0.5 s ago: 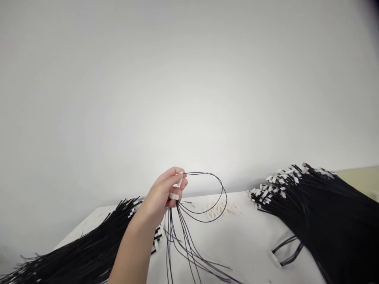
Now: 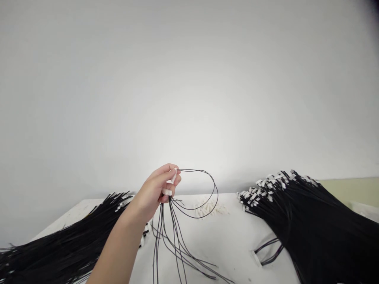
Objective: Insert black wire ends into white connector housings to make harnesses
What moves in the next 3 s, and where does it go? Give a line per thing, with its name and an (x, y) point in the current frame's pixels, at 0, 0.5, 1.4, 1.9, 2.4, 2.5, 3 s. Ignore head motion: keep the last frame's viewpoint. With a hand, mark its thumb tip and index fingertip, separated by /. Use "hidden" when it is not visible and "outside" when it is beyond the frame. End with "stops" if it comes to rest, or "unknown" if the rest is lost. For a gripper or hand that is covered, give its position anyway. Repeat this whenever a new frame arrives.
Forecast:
black wire harness with white connectors: (171, 198) (173, 190) (185, 189) (186, 192) (188, 196) stops
left hand: (179, 169)/(178, 177) (173, 166)/(174, 170) (183, 171)/(183, 174) (189, 171)/(188, 178) (192, 172)/(192, 180) stops

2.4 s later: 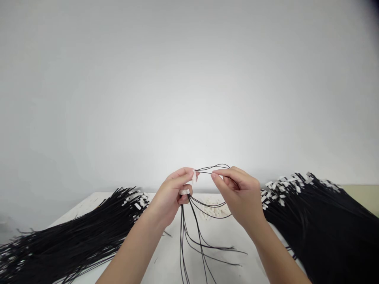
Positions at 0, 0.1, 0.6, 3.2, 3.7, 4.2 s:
black wire harness with white connectors: (190, 196) (190, 197) (190, 197) (183, 193) (184, 189) (188, 189)
left hand: (195, 171)/(195, 180) (195, 172)/(195, 181) (197, 174)/(196, 183) (186, 168)/(187, 176) stops

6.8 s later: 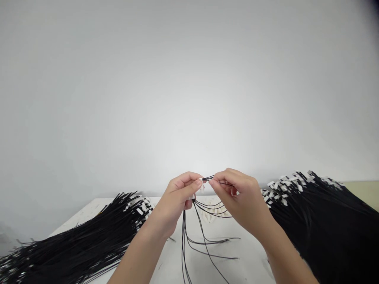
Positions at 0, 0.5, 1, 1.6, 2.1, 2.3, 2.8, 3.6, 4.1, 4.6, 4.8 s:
black wire harness with white connectors: (194, 200) (186, 189) (189, 191) (189, 190) (190, 192) (190, 191) (191, 194) (193, 198) stops
left hand: (202, 179)/(204, 185) (185, 168)/(187, 173) (189, 171)/(192, 177) (191, 171)/(191, 178) (192, 171)/(192, 177) (191, 171)/(191, 178) (193, 173)/(194, 180) (197, 177)/(197, 187) stops
right hand: (214, 184)/(216, 189) (211, 199)/(208, 208) (199, 199)/(200, 212) (201, 194)/(204, 207) (249, 166)/(243, 176) (285, 162)/(273, 158) (298, 149)/(288, 147) (217, 182)/(214, 183) (218, 183)/(215, 184) stops

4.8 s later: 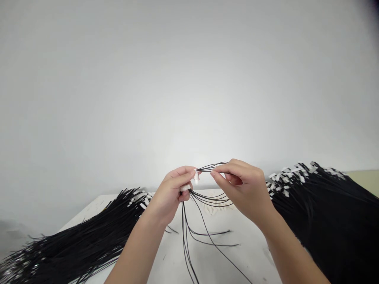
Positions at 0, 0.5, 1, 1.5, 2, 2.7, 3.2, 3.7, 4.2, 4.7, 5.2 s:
black wire harness with white connectors: (192, 191) (193, 192) (192, 193) (193, 193) (192, 193) (183, 180) (185, 182) (187, 183) (190, 186) stops
left hand: (196, 171)/(197, 180) (197, 172)/(197, 182) (198, 172)/(199, 179) (200, 173)/(200, 181) (198, 173)/(198, 182) (180, 161)/(182, 165) (184, 163)/(186, 168) (188, 167)/(188, 175) (192, 167)/(194, 174) (194, 170)/(197, 173) (197, 171)/(199, 171)
right hand: (218, 176)/(214, 178) (216, 175)/(211, 177) (216, 177)/(213, 180) (214, 179)/(214, 182) (213, 177)/(212, 180) (220, 176)/(218, 177) (215, 219)/(206, 222) (272, 143)/(265, 144) (240, 160)/(238, 161) (216, 177)/(214, 181) (214, 176)/(214, 181)

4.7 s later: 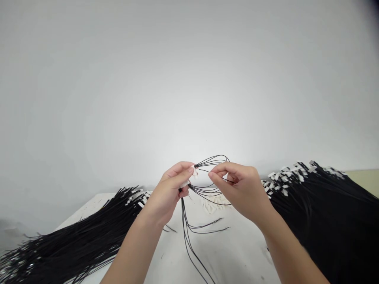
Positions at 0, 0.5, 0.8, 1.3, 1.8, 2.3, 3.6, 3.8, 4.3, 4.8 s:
black wire harness with white connectors: (190, 186) (190, 186) (189, 186) (190, 189) (191, 190) (192, 190) (177, 166) (181, 172) (179, 189) (178, 189)
left hand: (193, 168)/(195, 171) (195, 170)/(198, 170) (196, 171)/(198, 173) (197, 174)/(201, 176) (199, 175)/(202, 179) (200, 176)/(203, 179) (164, 158)/(163, 158) (173, 157)/(174, 160) (180, 160)/(185, 165) (179, 158)/(184, 165)
right hand: (214, 176)/(213, 180) (213, 175)/(213, 180) (212, 175)/(213, 179) (212, 177)/(214, 184) (212, 179)/(215, 184) (212, 177)/(215, 184) (193, 186)/(193, 200) (194, 188)/(200, 201) (195, 200)/(196, 214) (195, 198)/(197, 209)

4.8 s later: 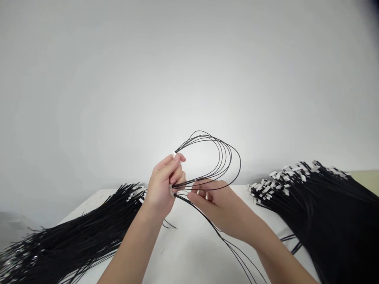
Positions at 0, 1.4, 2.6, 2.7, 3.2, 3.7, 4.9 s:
black wire harness with white connectors: (179, 186) (183, 188) (183, 189) (183, 189) (184, 189) (186, 191) (189, 195)
left hand: (180, 155)/(185, 162) (186, 158)/(190, 153) (186, 158)/(192, 157) (187, 158)/(192, 157) (188, 160)/(191, 155) (190, 161)/(193, 155) (198, 166)/(201, 162)
right hand: (196, 195)/(197, 206) (234, 157)/(227, 149) (222, 163)/(226, 169) (221, 163)/(226, 169) (222, 173)/(225, 174) (226, 167)/(226, 171) (211, 178)/(207, 181)

